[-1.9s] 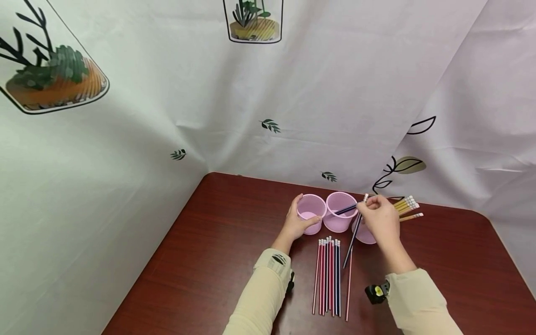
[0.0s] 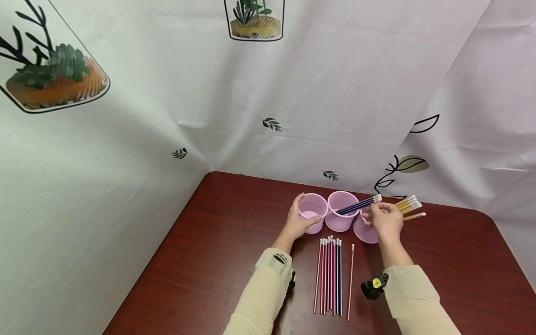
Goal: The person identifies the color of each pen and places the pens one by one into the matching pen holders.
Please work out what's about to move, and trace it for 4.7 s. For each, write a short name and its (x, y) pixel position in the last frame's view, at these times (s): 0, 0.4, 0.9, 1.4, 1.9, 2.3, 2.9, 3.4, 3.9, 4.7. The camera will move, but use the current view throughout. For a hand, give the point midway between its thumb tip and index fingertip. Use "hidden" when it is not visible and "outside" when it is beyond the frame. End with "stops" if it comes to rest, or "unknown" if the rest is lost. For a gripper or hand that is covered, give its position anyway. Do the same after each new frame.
dark blue pencil: (341, 277) (341, 277) (341, 277) (341, 277) (343, 278) (342, 278) (343, 274) (343, 262) (347, 243) (357, 209)
right hand: (374, 206) (368, 208) (343, 243) (342, 254) (343, 257) (341, 258) (342, 252) (344, 236) (350, 217) (371, 188)

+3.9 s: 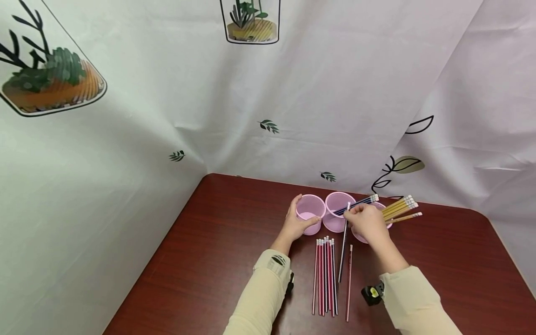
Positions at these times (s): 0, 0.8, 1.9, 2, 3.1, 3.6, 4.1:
dark blue pencil: (344, 243) (354, 209) stops
right hand: (347, 218) (368, 188) (371, 204) (369, 206) (353, 219) (334, 254) (336, 257)

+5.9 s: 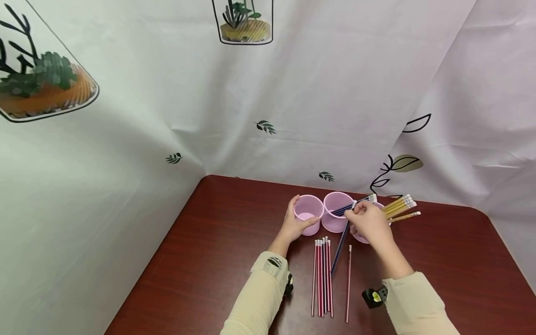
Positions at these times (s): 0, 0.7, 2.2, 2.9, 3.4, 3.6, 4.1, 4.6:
dark blue pencil: (343, 238) (364, 198) (355, 205) stops
right hand: (351, 215) (383, 192) (366, 210) (328, 243) (325, 257) (325, 254) (324, 256) (325, 248)

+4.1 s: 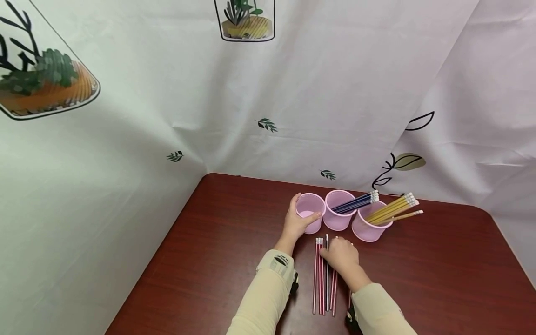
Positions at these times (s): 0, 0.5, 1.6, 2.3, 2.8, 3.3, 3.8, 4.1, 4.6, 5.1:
pair of dark blue pencils: (327, 273) (328, 266) (363, 197) (361, 204) (356, 205) stops
right hand: (326, 254) (326, 246) (373, 191) (375, 202) (370, 206) (365, 209) (387, 223) (377, 216) (378, 214) (374, 212)

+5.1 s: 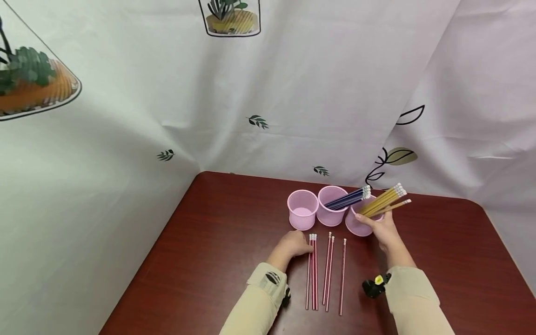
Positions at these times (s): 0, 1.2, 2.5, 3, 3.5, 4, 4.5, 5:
red striped pencil: (309, 272) (309, 271) (314, 241) (309, 208) (297, 184) (291, 198) stops
left hand: (305, 253) (309, 252) (314, 221) (306, 191) (290, 172) (277, 187) (273, 191) (272, 192)

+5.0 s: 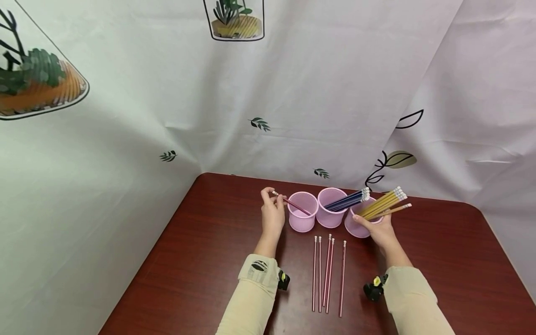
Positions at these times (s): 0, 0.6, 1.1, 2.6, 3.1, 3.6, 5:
red striped pencil: (314, 274) (314, 274) (314, 274) (314, 273) (314, 273) (315, 257) (299, 198)
left hand: (274, 193) (273, 198) (296, 239) (312, 252) (315, 251) (318, 236) (289, 185)

